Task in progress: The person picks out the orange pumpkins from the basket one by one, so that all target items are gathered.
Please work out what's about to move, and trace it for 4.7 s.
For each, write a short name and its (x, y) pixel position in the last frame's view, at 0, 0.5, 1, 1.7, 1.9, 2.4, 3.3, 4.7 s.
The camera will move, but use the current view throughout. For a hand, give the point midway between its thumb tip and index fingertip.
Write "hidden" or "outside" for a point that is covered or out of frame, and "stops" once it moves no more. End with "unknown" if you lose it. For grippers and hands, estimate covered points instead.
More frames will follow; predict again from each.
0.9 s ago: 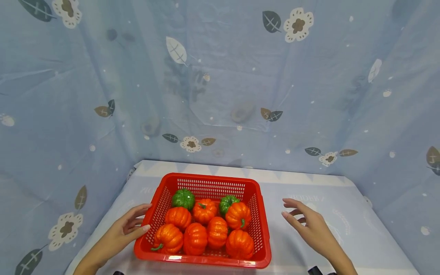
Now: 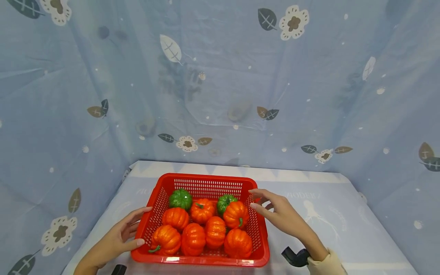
small orange pumpkin: (166, 240) (166, 240) (166, 240) (166, 240) (166, 240) (165, 242) (172, 217) (231, 188)
right hand: (248, 200) (220, 201) (192, 214) (161, 236) (158, 245) (158, 248) (166, 217) (231, 187)

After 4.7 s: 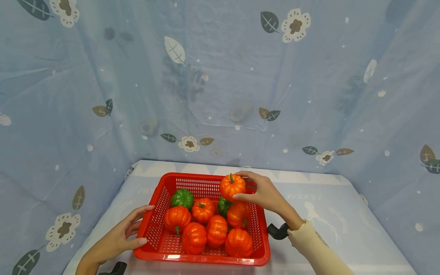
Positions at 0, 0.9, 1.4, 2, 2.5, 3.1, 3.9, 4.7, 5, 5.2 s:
small orange pumpkin: (232, 187) (266, 183) (276, 183) (276, 186) stops
right hand: (232, 187) (267, 183) (278, 182) (277, 185) (278, 186) (281, 180) (265, 172) (229, 180) (214, 185) (202, 190)

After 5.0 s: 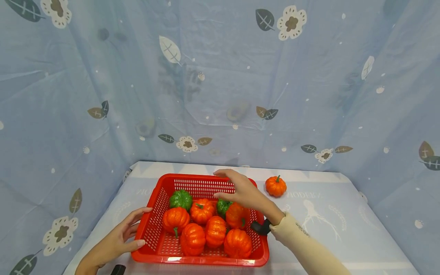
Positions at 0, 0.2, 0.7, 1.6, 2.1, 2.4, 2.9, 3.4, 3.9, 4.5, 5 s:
small orange pumpkin: (176, 220) (176, 220) (176, 220) (176, 220) (173, 221) (172, 215) (177, 208) (185, 199) (193, 198) (207, 191) (225, 187)
right hand: (212, 186) (200, 191) (176, 210) (168, 225) (168, 225) (167, 221) (170, 209) (181, 198) (191, 193) (204, 189) (222, 185)

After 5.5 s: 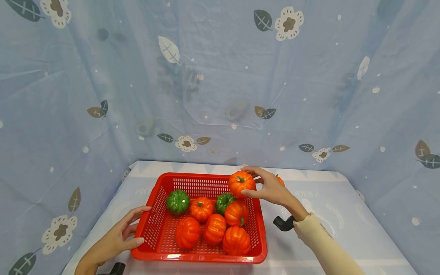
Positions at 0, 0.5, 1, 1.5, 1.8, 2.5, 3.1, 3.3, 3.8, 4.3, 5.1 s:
small orange pumpkin: (242, 184) (256, 183) (271, 183) (287, 183) (293, 184) (299, 186) stops
right hand: (239, 182) (255, 180) (270, 180) (287, 181) (294, 181) (300, 182) (298, 184) (299, 183) (301, 177) (280, 174) (245, 181)

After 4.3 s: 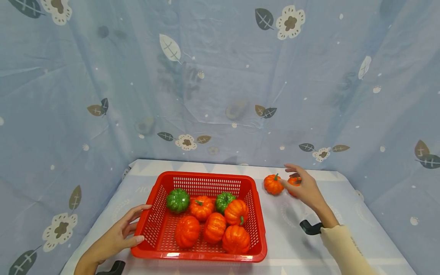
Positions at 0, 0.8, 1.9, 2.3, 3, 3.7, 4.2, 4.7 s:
small orange pumpkin: (236, 212) (236, 212) (236, 212) (235, 212) (221, 201) (221, 195) (227, 189) (241, 183)
right hand: (280, 174) (246, 180) (232, 215) (232, 215) (214, 202) (214, 196) (221, 188) (236, 182)

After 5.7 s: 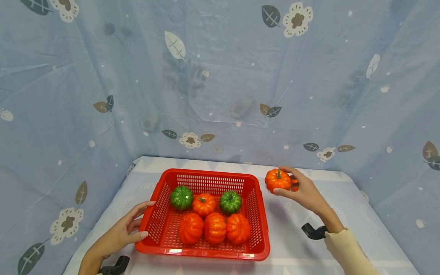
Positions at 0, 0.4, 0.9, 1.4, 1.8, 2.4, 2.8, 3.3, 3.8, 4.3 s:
small orange pumpkin: (278, 181) (294, 185) (312, 190) (323, 191) (326, 189) (324, 190) stops
right hand: (276, 180) (292, 183) (311, 186) (324, 188) (328, 186) (328, 187) (328, 186) (330, 182) (305, 167) (273, 164)

